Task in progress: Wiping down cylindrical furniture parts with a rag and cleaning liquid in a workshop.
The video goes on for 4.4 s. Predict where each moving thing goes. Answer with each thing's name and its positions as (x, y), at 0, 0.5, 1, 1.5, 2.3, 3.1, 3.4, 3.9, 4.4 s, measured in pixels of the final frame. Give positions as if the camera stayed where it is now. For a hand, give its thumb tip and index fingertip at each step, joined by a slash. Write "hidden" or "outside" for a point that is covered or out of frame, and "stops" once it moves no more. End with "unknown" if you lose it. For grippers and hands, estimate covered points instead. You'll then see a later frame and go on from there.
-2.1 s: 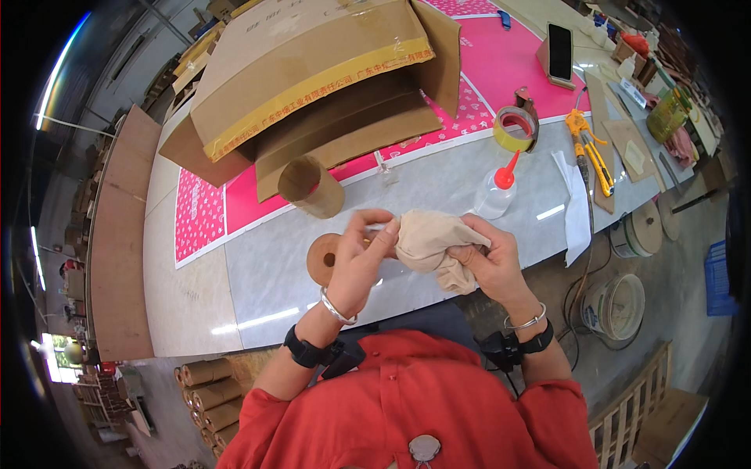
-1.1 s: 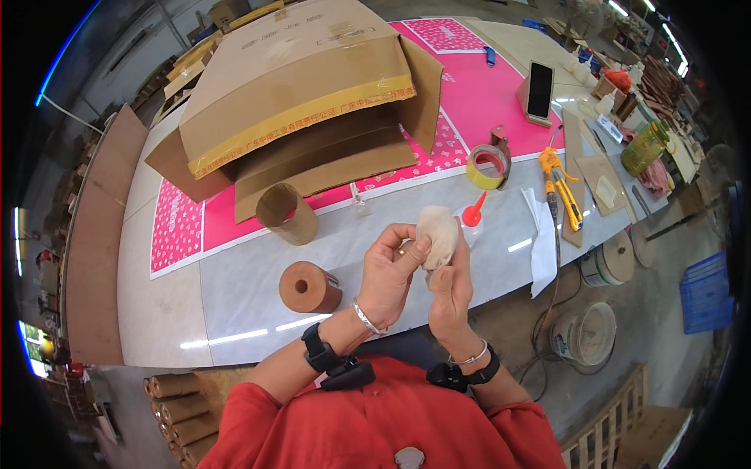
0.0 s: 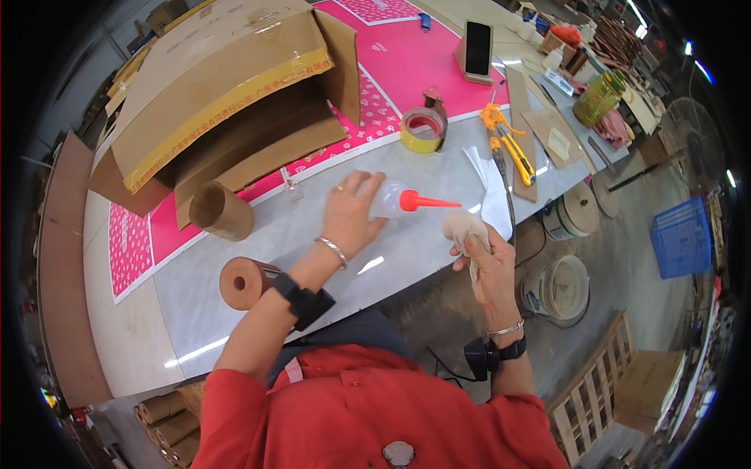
beige rag: (465, 232) (459, 241) (451, 244) (449, 246) (348, 258) (243, 283) (228, 262) (234, 290) (245, 293)
clear squeeze bottle with red nozzle: (393, 199) (370, 192) (359, 193) (357, 194) (370, 233) stops
brown wooden cylinder with metal brackets: (249, 284) (249, 284) (249, 284) (249, 284) (249, 284) (261, 281) stops
left hand: (387, 221)/(383, 178) (338, 194)/(368, 165) (331, 192)/(357, 164) (332, 196)/(357, 167) (339, 333)/(328, 306) (304, 297)/(264, 255) stops
right hand: (468, 235)/(460, 218) (454, 245)/(453, 222) (448, 249)/(447, 227) (447, 252)/(446, 228) (375, 265)/(364, 231) (287, 284)/(256, 278) (268, 267)/(243, 264) (273, 291)/(253, 287) (287, 293)/(262, 288)

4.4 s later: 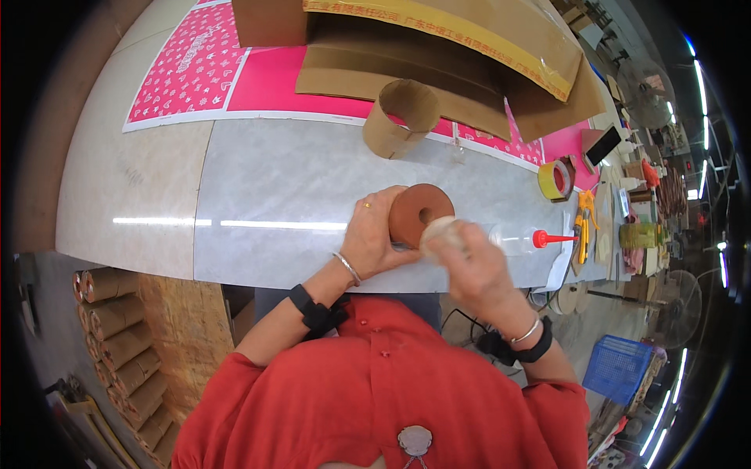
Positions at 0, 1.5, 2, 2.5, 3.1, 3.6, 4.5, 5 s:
beige rag: (441, 237) (454, 219) (476, 209) (462, 189) (513, 190) stops
brown wooden cylinder with metal brackets: (419, 217) (417, 217) (379, 203) (351, 203) (412, 205) (460, 205) (449, 207) (448, 217)
cardboard sleeve: (401, 118) (401, 118) (401, 118) (401, 118) (401, 118) (398, 118) (336, 185) (335, 195)
left hand: (420, 248)/(405, 189) (421, 249)/(407, 187) (359, 194)/(373, 181) (291, 177)/(356, 183) (346, 174)/(395, 190) (386, 156)/(379, 123) (312, 203)/(318, 195) (310, 208)/(316, 201)
right hand: (441, 250)/(430, 234) (458, 236)/(446, 220) (464, 223)/(465, 200) (448, 208)/(455, 178) (378, 259)/(442, 188) (444, 232)/(480, 194) (462, 229)/(469, 188) (446, 241)/(464, 191)

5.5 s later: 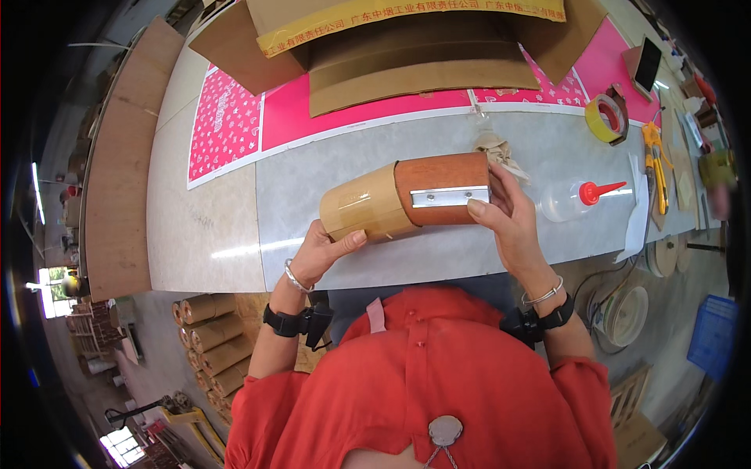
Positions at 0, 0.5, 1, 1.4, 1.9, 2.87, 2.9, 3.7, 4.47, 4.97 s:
brown wooden cylinder with metal brackets: (444, 189) (439, 197) (435, 202) (440, 207) (440, 204) (449, 202) (448, 200) (372, 207) (375, 211) (389, 216)
cardboard sleeve: (365, 206) (355, 205) (350, 203) (355, 208) (359, 209) (379, 220) (380, 218) (374, 248) (386, 249) (392, 249)
left hand: (362, 233)/(366, 221) (345, 224)/(355, 211) (330, 219)/(344, 206) (337, 224)/(348, 222) (356, 232)/(350, 218) (377, 244)/(378, 210) (376, 240)/(378, 207) (362, 193)/(359, 177) (373, 201)/(362, 171) (390, 208)/(374, 183)
right hand: (472, 203)/(481, 159) (465, 216)/(479, 169) (459, 227)/(474, 169) (460, 226)/(477, 175) (460, 220)/(472, 174) (459, 220)/(474, 172) (458, 219)/(476, 165) (390, 175)/(391, 158) (395, 183)/(383, 174) (400, 196)/(402, 185)

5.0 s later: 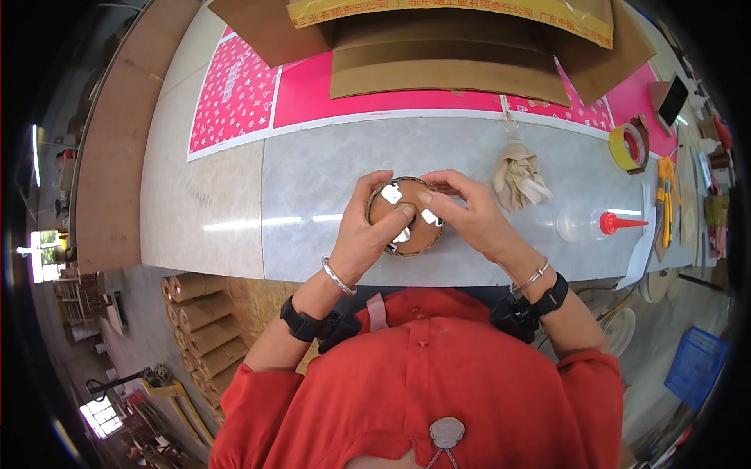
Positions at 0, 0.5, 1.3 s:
brown wooden cylinder with metal brackets: (406, 216) (443, 198) (278, 374)
cardboard sleeve: (406, 251) (432, 218) (269, 377)
left hand: (410, 208)/(392, 178) (451, 254)/(404, 180) (264, 383)/(274, 370)
right hand: (422, 197)/(421, 184) (462, 177)/(449, 171) (359, 252)/(362, 241)

